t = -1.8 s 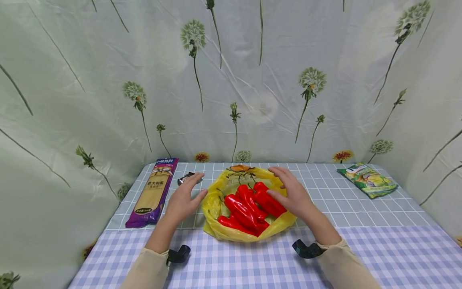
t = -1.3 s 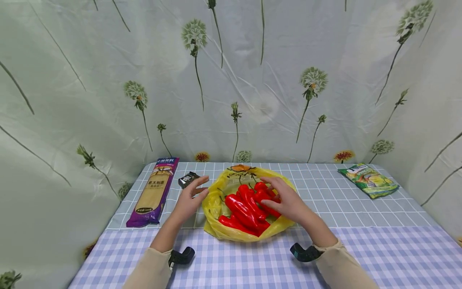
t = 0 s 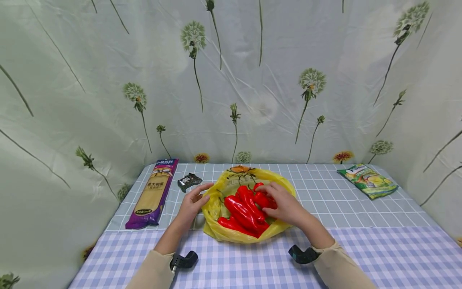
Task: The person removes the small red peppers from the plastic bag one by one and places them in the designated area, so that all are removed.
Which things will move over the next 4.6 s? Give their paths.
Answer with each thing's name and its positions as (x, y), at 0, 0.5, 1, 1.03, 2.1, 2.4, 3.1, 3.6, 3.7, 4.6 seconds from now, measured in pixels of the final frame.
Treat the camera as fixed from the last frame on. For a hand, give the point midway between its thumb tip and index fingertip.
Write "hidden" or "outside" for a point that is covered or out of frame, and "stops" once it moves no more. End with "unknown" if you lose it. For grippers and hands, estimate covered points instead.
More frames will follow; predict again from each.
red chili pepper: (265, 200) (263, 198) (265, 193) (266, 192) (282, 174) (290, 170) (302, 179) (305, 186) stops
right hand: (257, 203) (256, 199) (258, 190) (259, 189) (277, 177) (285, 173) (298, 175) (300, 182) (300, 183) (300, 187)

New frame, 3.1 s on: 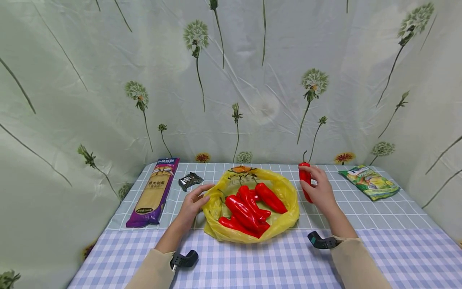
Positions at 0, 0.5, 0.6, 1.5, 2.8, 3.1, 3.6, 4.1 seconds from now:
red chili pepper: (305, 180) (308, 187) (308, 188) (307, 190) stops
right hand: (300, 176) (301, 182) (302, 184) (302, 188) (298, 172) (290, 171) (269, 181) (256, 193)

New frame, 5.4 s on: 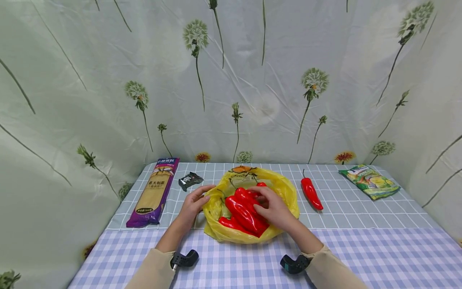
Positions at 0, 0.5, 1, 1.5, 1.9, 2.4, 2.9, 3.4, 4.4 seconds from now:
red chili pepper: (250, 201) (255, 196) (267, 190) (282, 178) (294, 172) (310, 171) (322, 180) (325, 188) (324, 193)
right hand: (248, 200) (254, 194) (265, 185) (281, 176) (292, 174) (309, 173) (319, 178) (325, 185) (324, 187)

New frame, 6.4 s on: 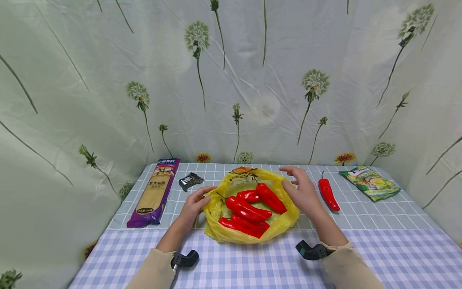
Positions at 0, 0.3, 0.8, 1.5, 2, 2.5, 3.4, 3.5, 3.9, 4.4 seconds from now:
red chili pepper: (245, 210) (245, 210) (245, 210) (244, 208) (243, 209) (246, 208) (260, 192) (263, 189) (275, 182) (289, 175)
right hand: (280, 178) (269, 183) (250, 198) (242, 211) (243, 212) (245, 212) (260, 195) (263, 193) (276, 185) (290, 178)

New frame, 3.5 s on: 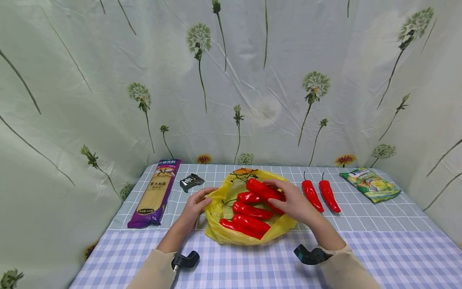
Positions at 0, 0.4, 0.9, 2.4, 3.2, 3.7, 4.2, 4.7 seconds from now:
red chili pepper: (264, 190) (276, 183) (289, 176) (335, 180) (339, 188) (338, 189) (337, 186) (343, 194)
right hand: (264, 193) (276, 186) (291, 179) (338, 183) (343, 193) (344, 193) (343, 183) (325, 169)

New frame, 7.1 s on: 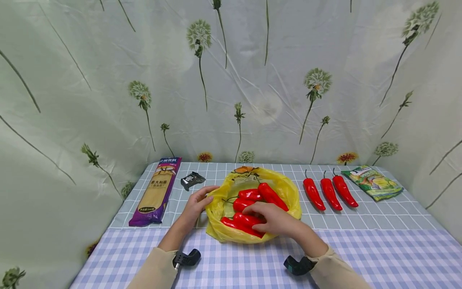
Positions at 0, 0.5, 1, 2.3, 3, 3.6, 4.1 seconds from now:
red chili pepper: (248, 222) (249, 221) (251, 217) (269, 193) (295, 180) (325, 171) (347, 173)
right hand: (245, 224) (245, 223) (248, 218) (265, 189) (293, 174) (324, 163) (349, 165)

